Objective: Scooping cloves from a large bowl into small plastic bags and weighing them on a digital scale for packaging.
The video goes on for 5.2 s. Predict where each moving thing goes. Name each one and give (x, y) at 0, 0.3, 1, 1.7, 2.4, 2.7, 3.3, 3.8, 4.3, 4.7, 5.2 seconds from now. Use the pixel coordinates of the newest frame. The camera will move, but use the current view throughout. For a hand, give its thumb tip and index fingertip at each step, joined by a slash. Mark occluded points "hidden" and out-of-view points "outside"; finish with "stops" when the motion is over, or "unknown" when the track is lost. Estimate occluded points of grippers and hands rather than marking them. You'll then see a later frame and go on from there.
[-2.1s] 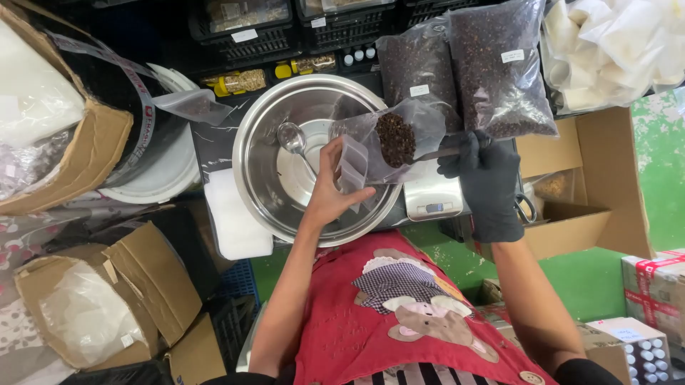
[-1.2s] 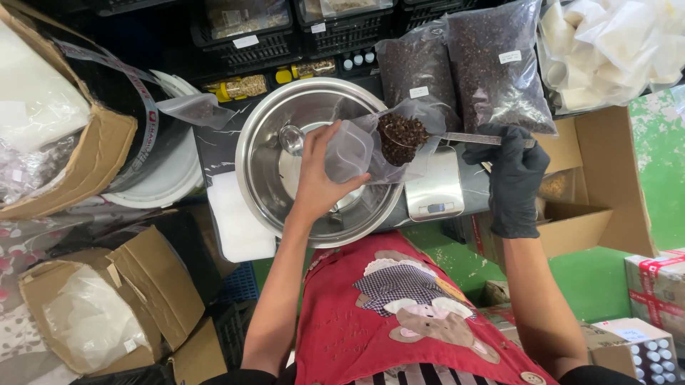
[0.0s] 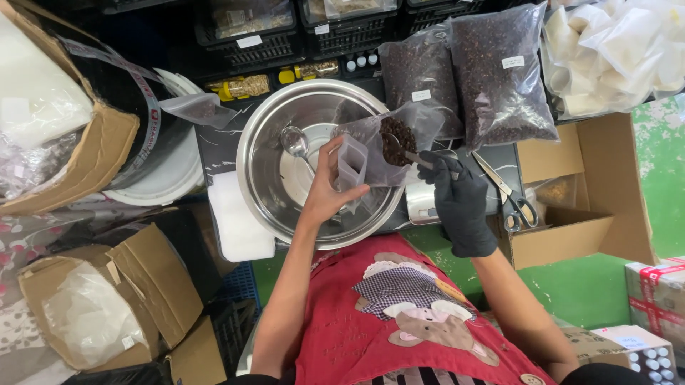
long metal spoon with patterned handle: (417, 159) (426, 155) (468, 139) (457, 155) (424, 162) (447, 154) (465, 155) (463, 157) (444, 159) (448, 168) (505, 166)
small clear zip pouch with cloves: (351, 165) (355, 165) (356, 156) (357, 158) (358, 168) (351, 166) (364, 157) (357, 161) (356, 169) (358, 158) (382, 200)
left hand: (371, 187)/(341, 134) (378, 189)/(346, 136) (371, 175)/(347, 126) (380, 183)/(346, 126) (378, 190)/(350, 139) (372, 187)/(342, 139) (382, 183)/(357, 128) (379, 182)/(349, 132) (375, 192)/(348, 143) (377, 182)/(348, 127) (397, 236)/(382, 162)
right hand: (441, 159)/(425, 157) (473, 149)/(442, 149) (530, 131)/(501, 134) (495, 168)/(487, 163) (459, 157)/(437, 157) (491, 153)/(471, 155) (529, 151)/(493, 153) (502, 170)/(485, 164) (489, 160)/(473, 160) (509, 183)/(477, 173) (581, 197)/(545, 181)

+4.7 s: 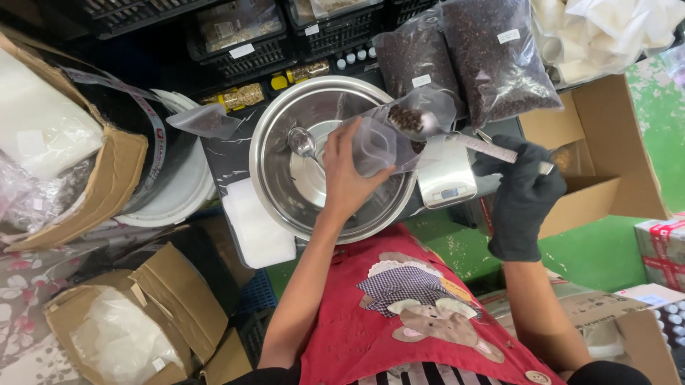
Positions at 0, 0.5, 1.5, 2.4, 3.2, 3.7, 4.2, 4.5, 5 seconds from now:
long metal spoon with patterned handle: (469, 142) (526, 132) (570, 130) (565, 137) (448, 130) (450, 125) (491, 140) (476, 161) (640, 124)
small clear zip pouch with cloves: (374, 148) (409, 182) (472, 164) (478, 193) (346, 184) (361, 168) (381, 144) (408, 148) (492, 162)
left hand: (395, 168)/(361, 118) (430, 215)/(406, 145) (452, 200)/(434, 151) (497, 212)/(475, 159) (376, 191)/(320, 150) (384, 175)/(339, 134) (397, 162)/(360, 112) (429, 166)/(387, 112) (507, 181)/(492, 131)
right hand: (535, 147)/(497, 144) (607, 150)/(567, 142) (648, 136)/(612, 134) (648, 144)/(596, 141) (466, 118)/(452, 122) (485, 125)/(462, 123) (535, 140)/(508, 140) (501, 189)/(484, 180) outside/(680, 149)

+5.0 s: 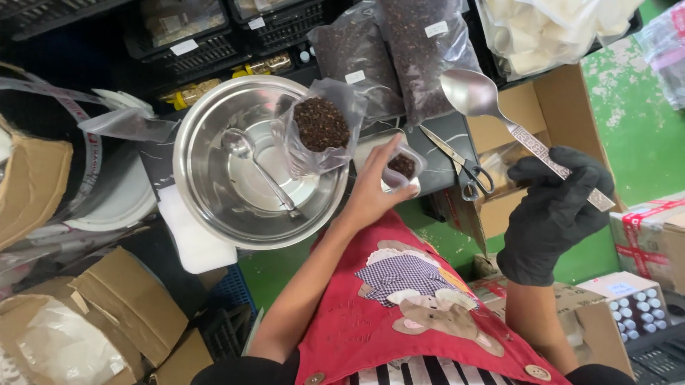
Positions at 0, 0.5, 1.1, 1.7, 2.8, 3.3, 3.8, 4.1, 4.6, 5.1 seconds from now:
long metal spoon with patterned handle: (518, 132) (505, 126) (494, 127) (473, 149) (358, 127) (356, 129) (376, 131) (351, 165) (464, 199) (489, 181)
small clear zip pouch with cloves: (401, 167) (396, 169) (396, 169) (397, 170) (254, 175) (260, 173) (280, 152) (303, 150) (390, 173) (396, 160)
left hand: (417, 186)/(400, 134) (385, 202)/(366, 148) (389, 204)/(371, 149) (400, 192)/(395, 140) (281, 186)/(230, 141) (287, 184)/(236, 142) (300, 171)/(255, 125) (318, 172)/(271, 120) (402, 198)/(378, 134) (408, 175)/(385, 134)
right hand: (595, 171)/(558, 157) (570, 146)/(548, 149) (563, 139)/(538, 145) (541, 150)/(505, 155) (386, 112)/(371, 124) (390, 121)/(369, 129) (419, 127)/(396, 141) (374, 177)/(361, 183) (524, 234)/(487, 225) (525, 228)/(503, 209)

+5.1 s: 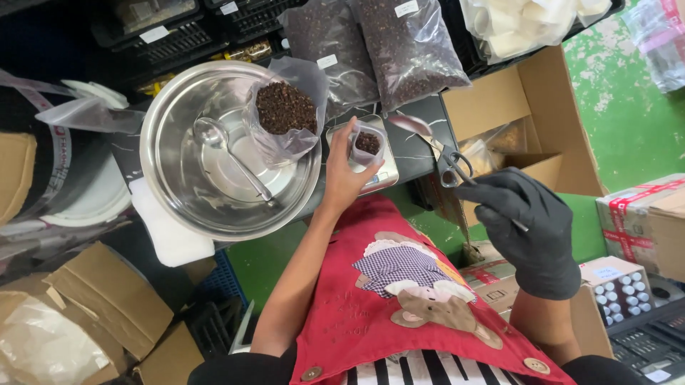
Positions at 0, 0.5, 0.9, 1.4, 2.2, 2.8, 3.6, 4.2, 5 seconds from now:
long metal spoon with patterned handle: (447, 160) (448, 150) (449, 157) (478, 160) (312, 101) (319, 103) (306, 111) (308, 117) (308, 110)
small clear zip pouch with cloves: (367, 144) (361, 149) (361, 149) (364, 151) (256, 211) (256, 189) (263, 191) (249, 184) (240, 180)
left hand: (380, 160)/(355, 118) (362, 188)/(335, 140) (361, 187)/(337, 145) (371, 165)/(355, 133) (296, 218)/(239, 184) (292, 196)/(240, 163) (304, 208)/(243, 161) (290, 193)/(230, 153) (281, 189)/(221, 150)
right hand: (482, 207)/(463, 189) (501, 175)/(474, 173) (494, 176)/(477, 172) (540, 168)/(512, 170) (331, 94)/(319, 99) (347, 101)/(332, 106) (335, 102)/(318, 108) (334, 108)/(320, 116) (337, 104)/(323, 108)

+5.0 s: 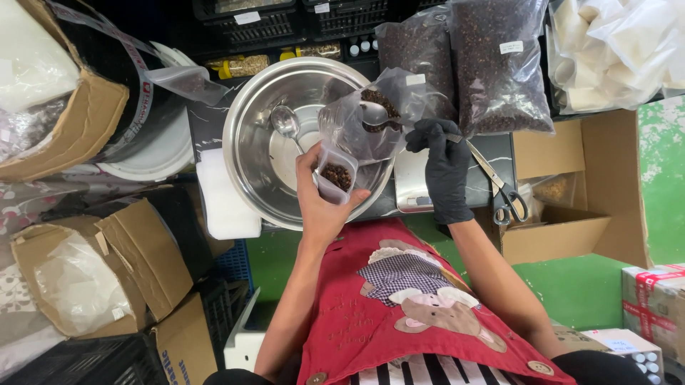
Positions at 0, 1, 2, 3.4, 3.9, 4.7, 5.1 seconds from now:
long metal spoon with patterned handle: (405, 123) (499, 180) (578, 213) (573, 195) (575, 214) (408, 188) (377, 185)
small clear zip pouch with cloves: (335, 175) (394, 173) (431, 169) (489, 226) (501, 241) (201, 183) (189, 120)
left hand: (372, 193)/(321, 144) (416, 191)/(387, 147) (434, 201)/(420, 149) (509, 233)/(500, 203) (525, 228)/(532, 233) (166, 186)/(169, 183) (158, 120)/(166, 109)
right hand: (437, 124)/(419, 124) (557, 202)/(514, 202) (643, 252)/(607, 239) (515, 215)/(529, 185) (501, 223)/(514, 206) (386, 190)/(375, 186) (356, 174)/(353, 209)

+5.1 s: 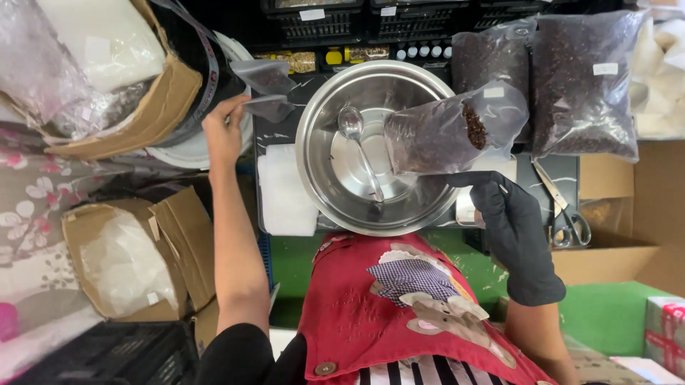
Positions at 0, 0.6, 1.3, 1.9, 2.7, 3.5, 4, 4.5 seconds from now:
long metal spoon with patterned handle: (501, 189) (450, 191) (476, 207) (509, 257) (527, 247) (541, 237) (523, 223) (529, 219)
empty translucent zip pouch: hidden (284, 182) (275, 176) (456, 252) (482, 187) (430, 198) (450, 197) (464, 194)
left hand: (238, 104)/(248, 94) (264, 150)/(254, 151) (239, 174)/(240, 173) (490, 297)/(489, 287) (515, 235)/(508, 257) (488, 227)/(502, 206) (435, 197)/(407, 171) (438, 177)/(437, 177)
right hand: (480, 176)/(465, 211) (432, 178)/(417, 179) (464, 200)/(447, 201) (467, 263)/(477, 247) (513, 233)/(519, 240) (494, 221)/(491, 208) (492, 211)/(494, 212) (492, 196)/(491, 206)

